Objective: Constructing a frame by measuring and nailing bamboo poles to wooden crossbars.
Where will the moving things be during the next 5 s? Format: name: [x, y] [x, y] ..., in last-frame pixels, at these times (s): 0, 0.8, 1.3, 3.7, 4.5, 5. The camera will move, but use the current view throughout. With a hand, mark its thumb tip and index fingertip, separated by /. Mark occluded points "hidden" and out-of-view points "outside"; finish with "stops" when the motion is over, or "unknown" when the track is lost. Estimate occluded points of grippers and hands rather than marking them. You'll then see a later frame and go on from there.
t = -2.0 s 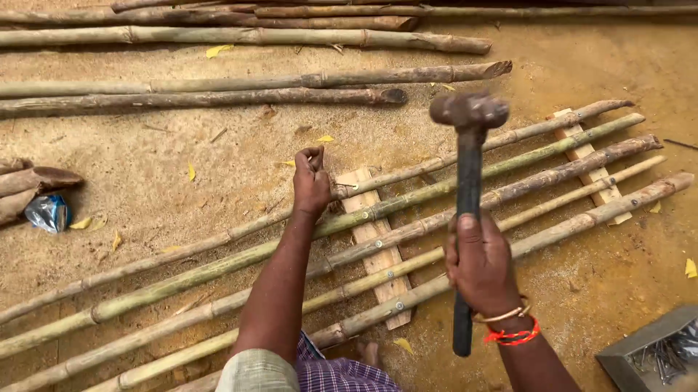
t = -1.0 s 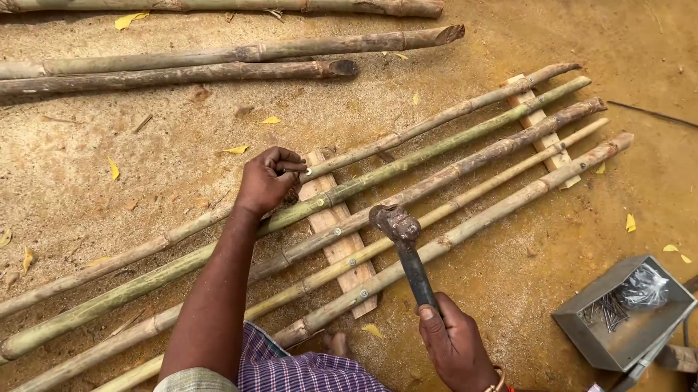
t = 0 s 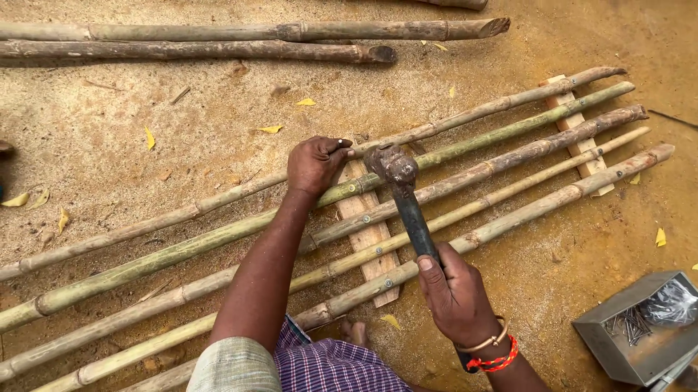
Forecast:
ball-peen hammer: [414, 223] [378, 178] [373, 191] [451, 315] stops
frame of five bamboo poles nailed to crossbars: [333, 232] [333, 232] [333, 232] [333, 232] [337, 226] [145, 240]
small metal punch: [335, 147] [291, 124] [282, 127] hidden [507, 116] hidden
left hand: [351, 151]/[350, 146] [301, 146]/[280, 102] [294, 143]/[268, 103] [326, 296]/[308, 292] [475, 171]/[476, 113] outside
right hand: [422, 259]/[419, 270] [387, 196]/[401, 207] [383, 212]/[397, 224] unknown

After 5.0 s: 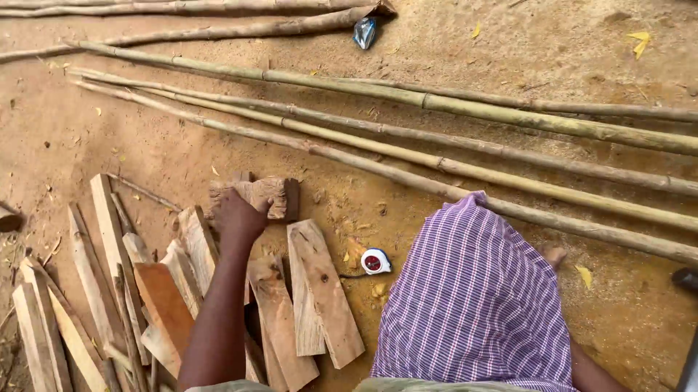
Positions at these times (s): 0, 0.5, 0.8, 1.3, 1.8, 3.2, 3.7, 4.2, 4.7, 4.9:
frame of five bamboo poles nailed to crossbars: [425, 136] [425, 136] [425, 136] [425, 136] [675, 188] outside stops
wooden plank with a dark knot: [327, 292] [328, 269] [315, 214] outside [617, 280] [605, 188] stops
white tape measure: [375, 262] [375, 262] [375, 262] hidden hidden hidden hidden hidden [536, 240] [602, 285]
left hand: [281, 206]/[244, 193] [333, 267]/[312, 255] [324, 209]/[307, 193] [537, 182]/[533, 193] [503, 160]/[517, 162] unknown

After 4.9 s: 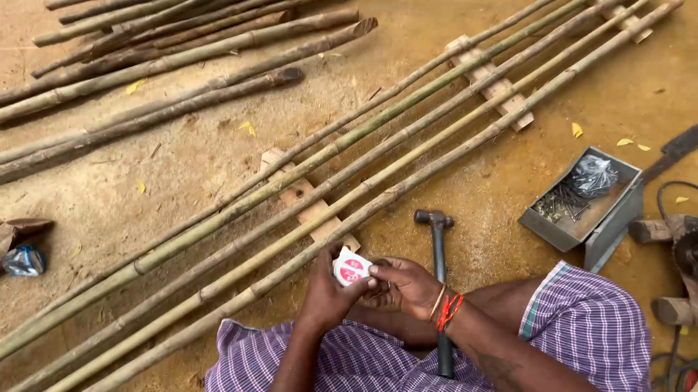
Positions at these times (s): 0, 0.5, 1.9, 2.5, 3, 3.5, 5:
ball-peen hammer: [440, 278] [440, 278] [440, 278] [440, 278] [440, 278] [440, 278] [438, 304]
wooden plank with a dark knot: [309, 205] [309, 205] [309, 205] [309, 205] [317, 217] [310, 209] [300, 211]
white tape measure: [351, 269] [371, 304] [316, 279] [323, 279] hidden hidden hidden
left hand: [369, 295]/[340, 256] [387, 318]/[366, 268] [322, 275]/[316, 280] [325, 277]/[321, 280] unknown
right hand: [372, 278]/[362, 281] [377, 287]/[371, 287] [466, 168]/[464, 170] [471, 169]/[470, 172] [340, 283]/[362, 241] [319, 269]/[346, 243] [413, 234]/[426, 224]

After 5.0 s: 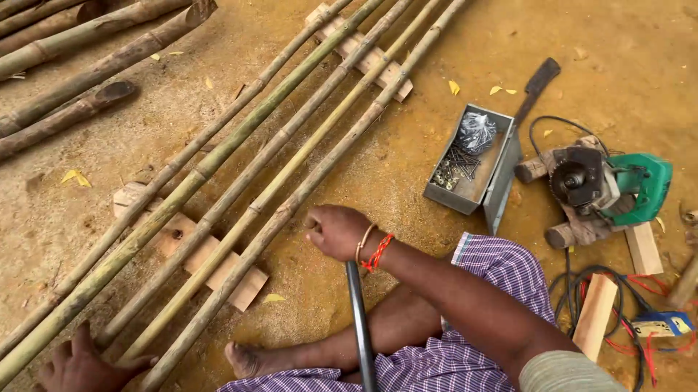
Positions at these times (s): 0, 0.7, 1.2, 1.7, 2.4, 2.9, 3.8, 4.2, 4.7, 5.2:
ball-peen hammer: [358, 305] [339, 284] [339, 284] [339, 284] [339, 284] [339, 284] [339, 284] [369, 290] [313, 339] [296, 344]
nail with washer: hidden hidden hidden hidden [279, 337] [279, 341] [262, 312] [181, 280] [182, 286] [188, 283]
left hand: [149, 358]/[83, 330] [182, 367]/[155, 378] [177, 337]/[158, 345] unknown
right hand: [315, 239]/[327, 221] [452, 170]/[456, 167] [446, 169]/[452, 171] [338, 271]/[342, 274] [302, 329]/[301, 319] [308, 334]/[305, 324] [311, 305]/[305, 277] [348, 284]/[354, 288] [309, 356]/[319, 355] [299, 352]/[309, 352]

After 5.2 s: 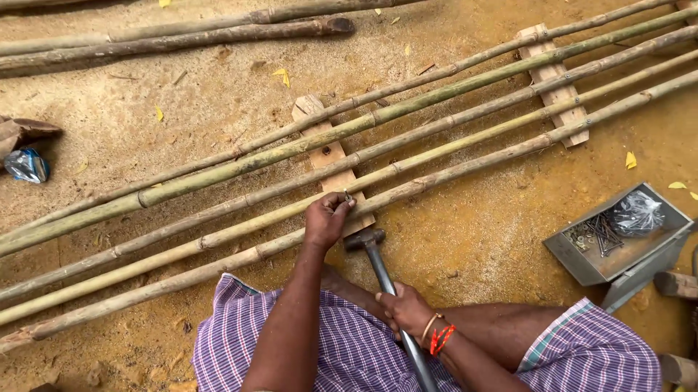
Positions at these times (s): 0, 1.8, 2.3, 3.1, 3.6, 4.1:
ball-peen hammer: [389, 292] [437, 223] [409, 254] [544, 193] [419, 248] [419, 271]
nail with washer: [348, 197] hidden hidden [358, 212] stops
left hand: [351, 202]/[353, 200] [305, 185]/[287, 166] [325, 201]/[299, 175] [323, 204]/[294, 178] stops
right hand: [387, 299]/[393, 305] [462, 259]/[452, 259] [426, 282]/[432, 294] [528, 272]/[496, 278] [439, 283]/[427, 299] [427, 298]/[428, 305]

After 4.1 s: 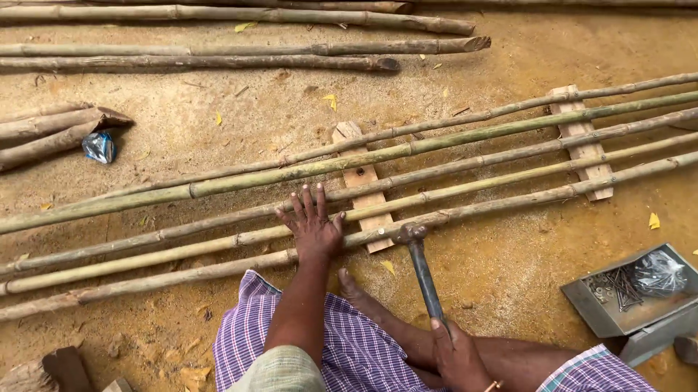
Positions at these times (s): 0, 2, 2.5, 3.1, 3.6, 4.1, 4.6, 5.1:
ball-peen hammer: [426, 289] [435, 314] stops
nail with washer: hidden hidden hidden [544, 273] [415, 251] [411, 259] [393, 234] [378, 212]
left hand: [342, 211]/[320, 184] [315, 228]/[307, 223] [348, 238]/[335, 229] [427, 269]/[433, 277] [399, 251]/[425, 260] [401, 249]/[418, 266] [451, 304]/[444, 245] [371, 225]/[373, 218]
right hand: [430, 317]/[431, 325] [602, 262]/[603, 273] [589, 274]/[594, 273] [540, 269]/[544, 272] [441, 266]/[434, 257] [426, 271]/[425, 263] [444, 282]/[420, 263] [424, 299]/[448, 282]

